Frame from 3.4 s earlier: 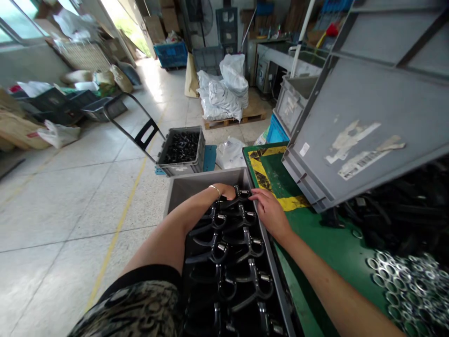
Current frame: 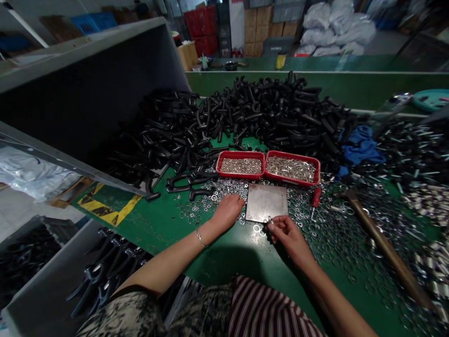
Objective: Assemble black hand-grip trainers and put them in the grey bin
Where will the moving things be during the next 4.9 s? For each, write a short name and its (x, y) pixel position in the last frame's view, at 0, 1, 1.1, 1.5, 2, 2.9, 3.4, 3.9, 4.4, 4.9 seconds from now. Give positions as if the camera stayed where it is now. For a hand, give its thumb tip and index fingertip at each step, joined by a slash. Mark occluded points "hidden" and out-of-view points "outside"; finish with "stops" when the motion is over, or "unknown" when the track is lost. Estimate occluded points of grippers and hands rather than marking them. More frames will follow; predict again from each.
black grip handle with spring socket: (200, 193) (200, 193) (200, 193) (200, 193) (202, 194) (268, 202) (264, 203) (260, 204) (259, 199) (269, 204)
silver coil spring: (270, 223) (289, 211) (290, 211) (283, 209) (293, 203) (298, 196) (287, 204) (266, 181) (259, 185) (270, 191)
left hand: (239, 206)/(241, 207) (287, 204)/(282, 209) (287, 205)/(282, 210) (285, 215)/(281, 215) (201, 192)/(211, 185) (276, 210)/(280, 195) unknown
right hand: (270, 225)/(275, 224) (289, 204)/(292, 211) (288, 205)/(291, 211) (288, 208)/(285, 209) (294, 203)/(296, 199) (301, 195)/(303, 194) (287, 203)/(287, 203) (298, 190)/(294, 192) (294, 196)/(291, 192) (280, 207)/(280, 204)

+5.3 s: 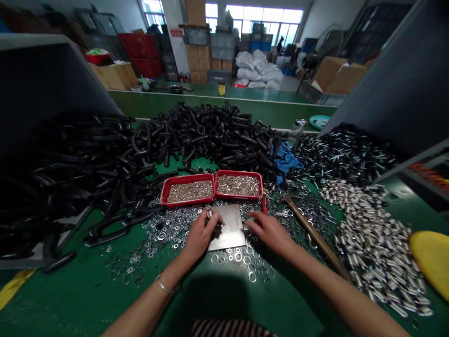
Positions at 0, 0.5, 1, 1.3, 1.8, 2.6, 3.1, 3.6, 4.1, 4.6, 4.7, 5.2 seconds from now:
wooden-handled hammer: (314, 234) (314, 234) (314, 234) (314, 234) (314, 234) (314, 234) (314, 234) (314, 234) (314, 234) (309, 227) (309, 226) (288, 237)
black grip handle with spring socket: (215, 227) (218, 229) (207, 240) (219, 242) (215, 248) (213, 238) (218, 238) (222, 241) (213, 227) stops
silver coil spring: (209, 213) (211, 211) (199, 216) (212, 213) (211, 217) (211, 220) (209, 222) (219, 223) (227, 219) stops
adjusting screw with black knob: hidden hidden (294, 179) (232, 222) (227, 231) (221, 236) (224, 237) (224, 243) hidden hidden hidden hidden
left hand: (217, 214)/(219, 220) (221, 211)/(222, 219) (207, 211)/(209, 218) (221, 213)/(222, 219) (219, 218)/(221, 223) (215, 223)/(218, 224) (215, 225)/(218, 226) (223, 224)/(222, 227) (226, 187)/(227, 189) (227, 184)/(231, 183) (228, 187)/(234, 184) (214, 217)/(214, 217)
right hand: (250, 218)/(249, 219) (292, 180)/(291, 179) (290, 186)/(289, 184) (240, 220)/(241, 212) (234, 239)/(230, 233) (219, 239)/(224, 246) (221, 240)/(225, 248) (224, 238)/(221, 253) (279, 227)/(274, 226) (298, 217)/(299, 213) (296, 213)/(299, 213) (278, 213)/(271, 213)

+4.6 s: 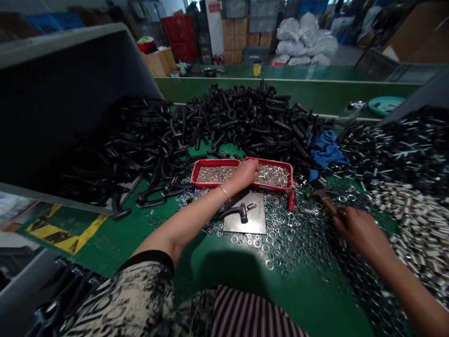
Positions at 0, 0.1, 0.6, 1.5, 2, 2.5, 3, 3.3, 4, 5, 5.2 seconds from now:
wooden-handled hammer: (347, 231) (347, 231) (318, 237) (289, 230) (284, 228) stops
black grip handle with spring socket: (237, 212) (237, 212) (238, 212) (239, 211) (238, 209) (251, 219) (280, 239) (281, 242) (257, 236) (259, 244) (258, 255)
black grip handle with curved hook: hidden hidden hidden hidden hidden hidden hidden hidden (217, 247) (242, 236) (244, 247)
silver coil spring: (251, 206) (251, 206) (251, 206) (251, 208) (250, 204) (269, 215) (295, 221) (288, 223) (263, 209) (260, 217) (266, 231)
left hand: (255, 171)/(260, 171) (256, 174)/(262, 172) (239, 201)/(239, 202) (248, 218)/(244, 198) (245, 221)/(240, 198) (252, 231)/(247, 204) (262, 145)/(262, 144) (244, 140)/(243, 142) (234, 208)/(237, 210) (257, 226)/(255, 223) (261, 253)/(250, 234)
right hand: (334, 218)/(335, 213) (332, 214)/(336, 214) (311, 208)/(302, 207) (276, 225)/(272, 218) (274, 214)/(272, 214) (266, 220)/(267, 214) (297, 225)/(295, 219) (291, 223)/(284, 222) (261, 213)/(260, 217) (261, 223)/(259, 228) (258, 233)/(251, 235)

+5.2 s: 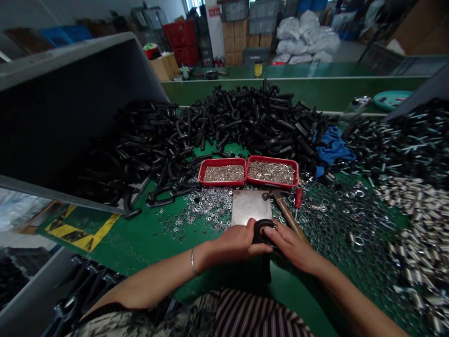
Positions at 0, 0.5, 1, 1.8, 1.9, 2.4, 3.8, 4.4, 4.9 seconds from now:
wooden-handled hammer: (297, 230) (297, 230) (297, 230) (297, 230) (297, 230) (297, 230) (297, 230) (298, 218) (325, 222)
black grip handle with spring socket: (267, 249) (255, 222) (254, 220) stops
black grip handle with curved hook: (259, 234) (243, 214) (240, 204) (240, 204) (240, 204) (240, 204) (239, 203) (251, 203) (251, 201)
silver coil spring: (274, 226) (264, 214) (257, 204) (257, 204) (257, 204) (257, 204) hidden hidden hidden
left hand: (270, 246)/(258, 229) (256, 201)/(245, 198) (258, 169)/(258, 171) (236, 189)/(237, 189) (228, 195)/(228, 194) (249, 208)/(246, 210) (251, 223)/(254, 212) (259, 207)/(255, 202) (255, 220)/(261, 202)
right hand: (267, 227)/(259, 230) (272, 174)/(273, 176) (266, 171)/(267, 171) (265, 171)/(266, 171) (266, 170)/(265, 170) (267, 167)/(266, 167) (266, 199)/(267, 199) (286, 211)/(284, 203) unknown

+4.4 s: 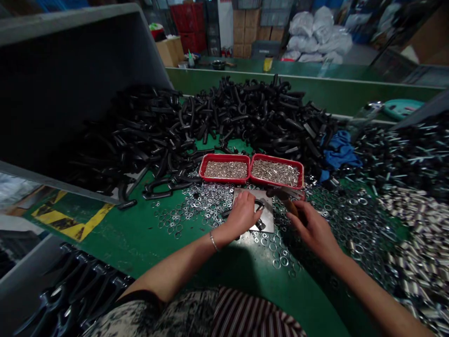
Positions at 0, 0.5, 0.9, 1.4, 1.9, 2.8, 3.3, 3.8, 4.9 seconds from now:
wooden-handled hammer: (303, 225) (330, 231) (355, 238) stops
red-handled hook tool: hidden (301, 202) (302, 203) (325, 193) (271, 195) (255, 201) (281, 196) hidden hidden
black grip handle with spring socket: (255, 221) (254, 219) (247, 226) (247, 220) (246, 219) (248, 218) (246, 217) stops
black grip handle with curved hook: (255, 205) (255, 203) (266, 225) (261, 222) (259, 222) (259, 228) (259, 219) stops
left hand: (260, 209)/(256, 203) (255, 222)/(264, 204) (250, 215)/(247, 199) (253, 220)/(250, 205) (253, 223)/(249, 205) (252, 222)/(249, 207) (251, 220)/(249, 204) (216, 169)/(217, 169) (231, 177)/(232, 179)

